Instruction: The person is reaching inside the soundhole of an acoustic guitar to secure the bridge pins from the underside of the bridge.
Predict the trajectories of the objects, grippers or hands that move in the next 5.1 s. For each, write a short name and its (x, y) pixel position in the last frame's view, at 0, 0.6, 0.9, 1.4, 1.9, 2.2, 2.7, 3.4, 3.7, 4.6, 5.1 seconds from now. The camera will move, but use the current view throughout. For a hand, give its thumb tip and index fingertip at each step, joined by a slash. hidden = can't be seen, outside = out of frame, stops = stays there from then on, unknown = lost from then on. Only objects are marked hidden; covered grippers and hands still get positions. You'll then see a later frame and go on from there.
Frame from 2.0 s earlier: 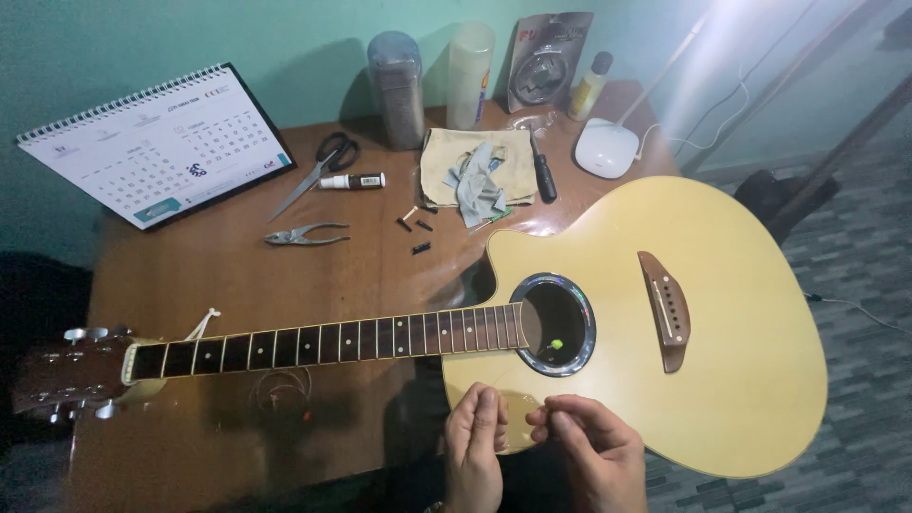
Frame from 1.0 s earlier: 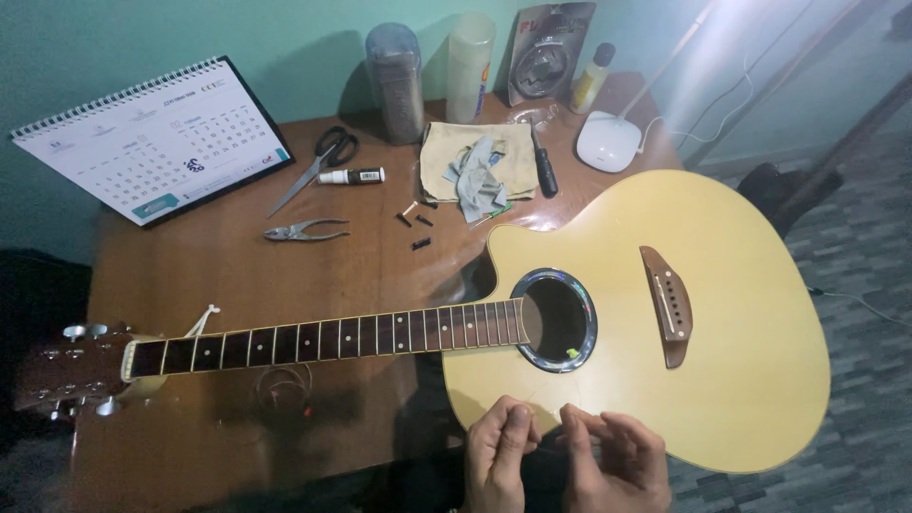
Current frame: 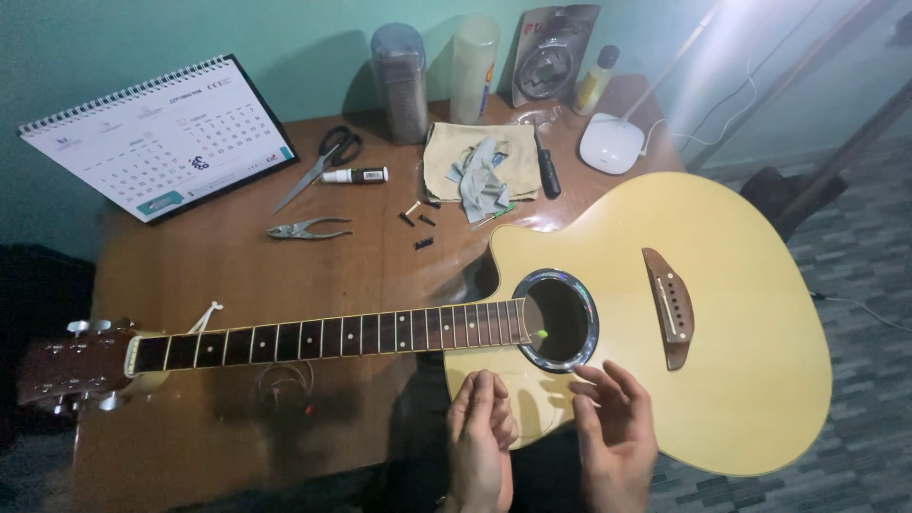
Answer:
coiled guitar string with green tag: (516, 402) (511, 400) (511, 399) (513, 407) (514, 405) (515, 407) (519, 410) (522, 414) (525, 416) (523, 419) (530, 421)
left hand: (481, 371)/(503, 398) (468, 371)/(488, 395) (461, 372)/(484, 396) (471, 379)/(498, 402) (472, 376)/(498, 399) (477, 378)/(501, 402) (473, 380)/(501, 402) (493, 380)/(512, 406) (493, 382)/(513, 407) (496, 383)/(515, 409) (507, 390)/(523, 417)
right hand: (582, 399)/(606, 366) (525, 449)/(541, 420) (543, 437)/(545, 417) (532, 412)/(522, 405) (538, 417)/(531, 423) (569, 449)/(545, 443) (557, 398)/(544, 403) (526, 438)/(550, 445) (553, 410)/(549, 446) (542, 425)/(531, 432) (540, 413)/(560, 391)

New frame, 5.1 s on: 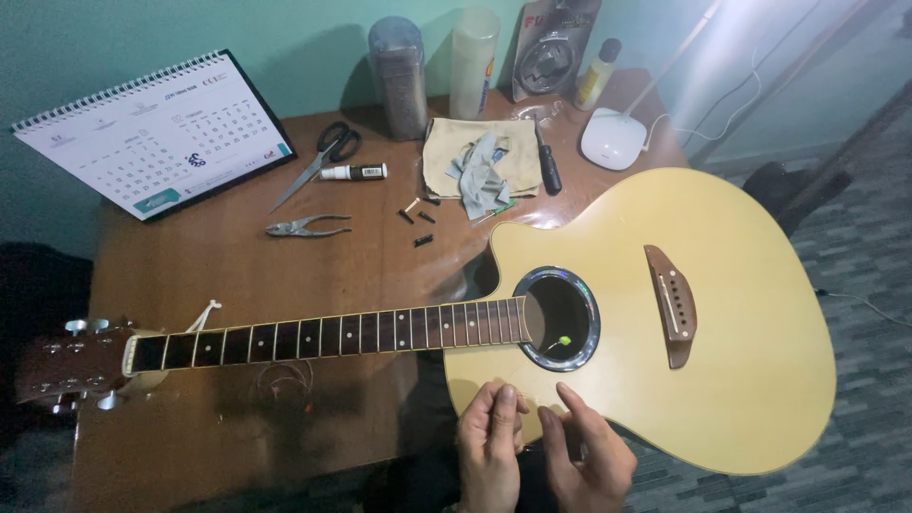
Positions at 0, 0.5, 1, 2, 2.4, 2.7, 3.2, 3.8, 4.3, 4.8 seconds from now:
left hand: (507, 389)/(524, 416) (512, 387)/(527, 416) (513, 393)/(528, 417) (529, 396)/(538, 423) (514, 389)/(528, 416) (501, 386)/(518, 414) (501, 381)/(515, 409) (518, 390)/(531, 419) (502, 386)/(517, 412) (502, 385)/(518, 410)
right hand: (541, 412)/(561, 390) (548, 418)/(553, 385) (564, 411)/(554, 397) (559, 405)/(561, 417) (552, 416)/(574, 379) (544, 424)/(592, 403) (556, 424)/(541, 426) (555, 408)/(563, 414) (537, 421)/(590, 383) (555, 423)/(542, 420)

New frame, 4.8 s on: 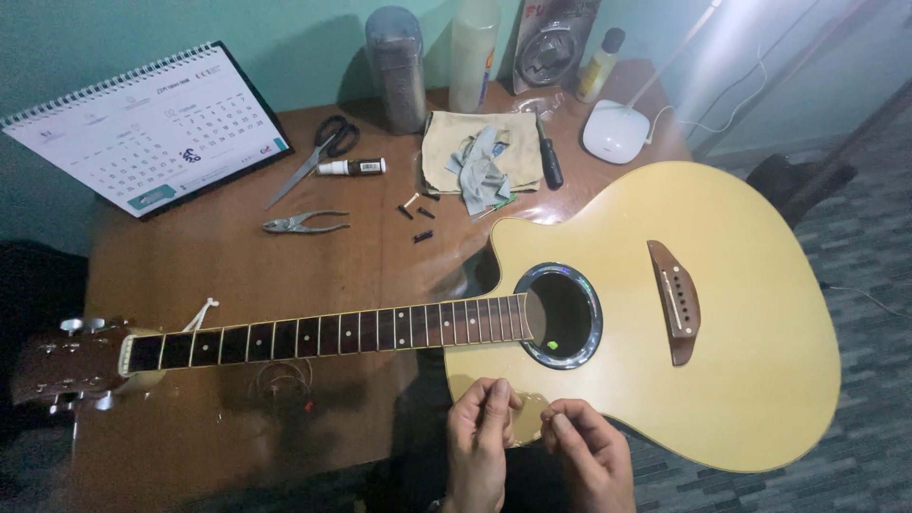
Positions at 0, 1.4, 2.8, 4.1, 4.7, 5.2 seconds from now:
coiled guitar string with green tag: (527, 418) (526, 417) (538, 421) (543, 413) (550, 419) (547, 420)
left hand: (503, 382)/(519, 407) (504, 385)/(517, 410) (515, 393)/(530, 420) (537, 410)/(534, 397) (549, 416)/(544, 398) (551, 416)/(532, 399)
right hand: (556, 419)/(543, 417) (567, 406)/(552, 418) (569, 395)/(569, 403) (573, 404)/(562, 416) (566, 408)/(556, 419) (562, 414)/(559, 421)

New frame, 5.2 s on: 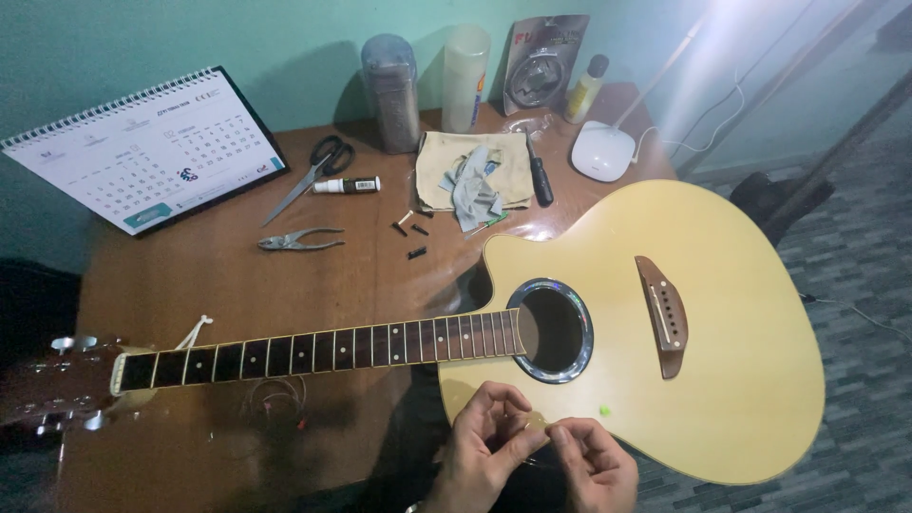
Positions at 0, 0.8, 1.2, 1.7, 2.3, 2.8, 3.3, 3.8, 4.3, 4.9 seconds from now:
left hand: (544, 430)/(525, 413) (540, 427)/(540, 426) (545, 431)/(545, 424) (545, 427)/(541, 425) (549, 435)/(550, 434) (550, 436)/(547, 434) (533, 422)/(526, 439) (553, 443)/(546, 428) (537, 422)/(542, 426) (549, 436)/(547, 439)

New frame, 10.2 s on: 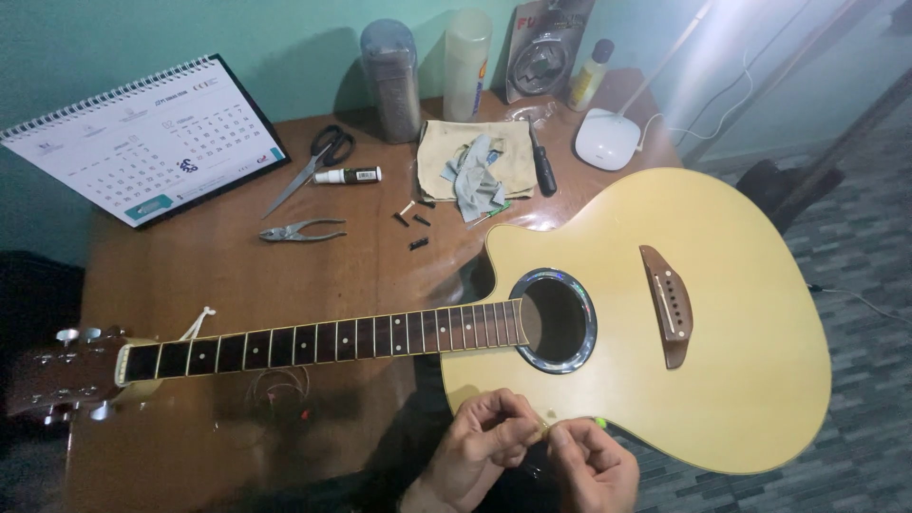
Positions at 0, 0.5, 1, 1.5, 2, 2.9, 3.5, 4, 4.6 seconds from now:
coiled guitar string with green tag: (543, 439) (542, 438) (533, 428) (545, 426) (549, 432) (545, 428) (538, 428) (527, 427) (548, 434)
left hand: (530, 420)/(524, 428) (540, 422)/(539, 419) (533, 403)/(530, 414) (538, 418)/(531, 426) (547, 430)/(551, 415) (543, 424)/(543, 405) (527, 413)/(520, 420) (522, 409)/(516, 421) (549, 431)/(542, 438)
right hand: (555, 429)/(549, 446) (559, 426)/(546, 430) (534, 420)/(536, 416) (563, 415)/(560, 423) (562, 411)/(557, 421) (553, 415)/(547, 422) (549, 427)/(553, 429) (531, 425)/(527, 416) (570, 418)/(567, 429)

